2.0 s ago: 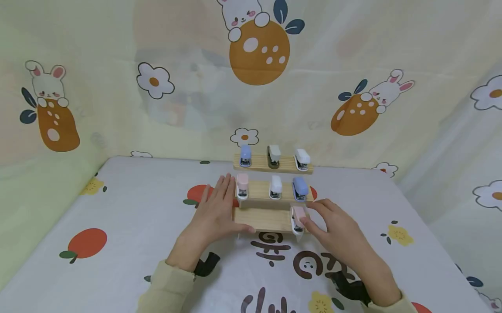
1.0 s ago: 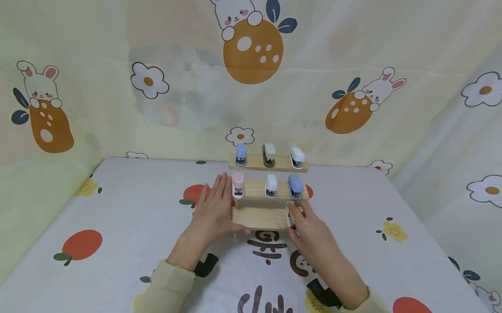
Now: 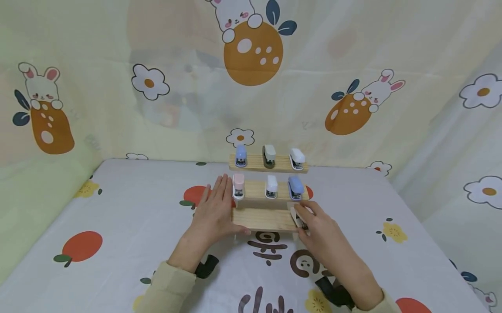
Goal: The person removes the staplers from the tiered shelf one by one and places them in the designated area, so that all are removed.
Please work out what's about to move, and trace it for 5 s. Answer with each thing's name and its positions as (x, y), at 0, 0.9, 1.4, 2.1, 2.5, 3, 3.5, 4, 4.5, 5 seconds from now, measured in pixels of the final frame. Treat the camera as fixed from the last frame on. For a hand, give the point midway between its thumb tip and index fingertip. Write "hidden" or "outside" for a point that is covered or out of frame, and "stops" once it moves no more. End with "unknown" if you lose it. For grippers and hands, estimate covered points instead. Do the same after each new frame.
pink mini stapler: (299, 217) (327, 214) (332, 209) (331, 204) (329, 202) (328, 204) stops
right hand: (303, 214) (326, 209) (331, 204) (331, 199) (329, 197) (330, 200) (329, 203) stops

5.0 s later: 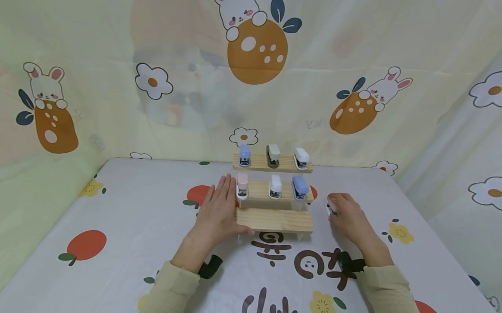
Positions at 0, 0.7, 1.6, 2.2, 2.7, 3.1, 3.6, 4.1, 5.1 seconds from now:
blue mini stapler: (300, 187) (300, 187) (299, 188) (299, 188) (299, 188) (303, 188) (309, 188) (316, 187) (341, 188)
right hand: (335, 204) (328, 190) (300, 188) (300, 187) (303, 188) (306, 187) (312, 186) (318, 186) (341, 189)

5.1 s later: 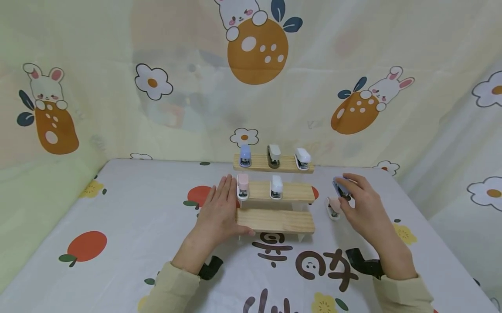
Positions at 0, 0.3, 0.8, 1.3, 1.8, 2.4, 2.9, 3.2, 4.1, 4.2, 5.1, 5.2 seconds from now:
blue mini stapler: (342, 189) (348, 190) (356, 195) (357, 200) (354, 205) (352, 209) stops
right hand: (342, 189) (348, 190) (356, 194) (355, 199) (354, 203) (354, 208) (354, 209) (357, 208) (355, 208) (355, 208) (341, 189) (336, 189)

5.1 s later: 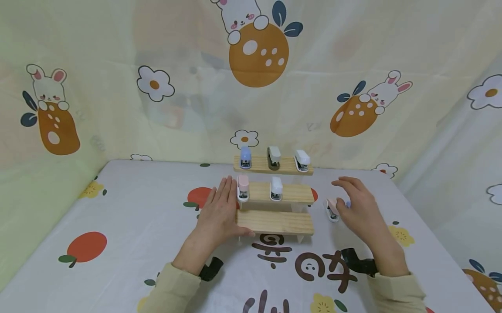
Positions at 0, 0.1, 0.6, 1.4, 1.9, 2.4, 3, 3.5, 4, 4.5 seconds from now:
white mini stapler: (276, 189) (276, 189) (276, 189) (276, 188) (279, 190) (281, 190) (284, 190) (289, 189) (291, 189) (303, 190)
right hand: (340, 191) (336, 190) (317, 188) (284, 189) (281, 191) (284, 189) (286, 189) (292, 187) (295, 186) (306, 187)

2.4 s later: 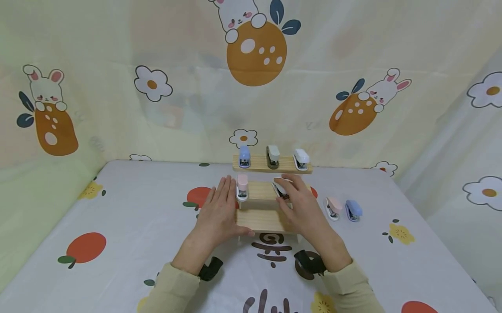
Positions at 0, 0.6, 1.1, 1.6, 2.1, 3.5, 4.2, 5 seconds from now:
white mini stapler: (281, 189) (283, 189) (288, 188) (291, 188) (303, 189) (341, 188) (365, 188) (377, 195)
right hand: (283, 188) (285, 188) (291, 186) (294, 185) (305, 186) (341, 188) (364, 187) (375, 194)

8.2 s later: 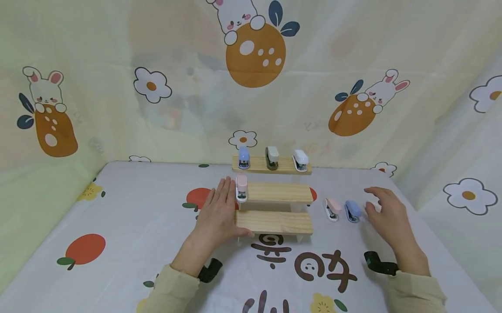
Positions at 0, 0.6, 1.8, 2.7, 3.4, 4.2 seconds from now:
pink mini stapler: (242, 188) (242, 188) (242, 188) (241, 189) (248, 191) (258, 192)
right hand: (371, 196) (349, 189) (284, 189) (251, 191) (255, 192) (266, 191)

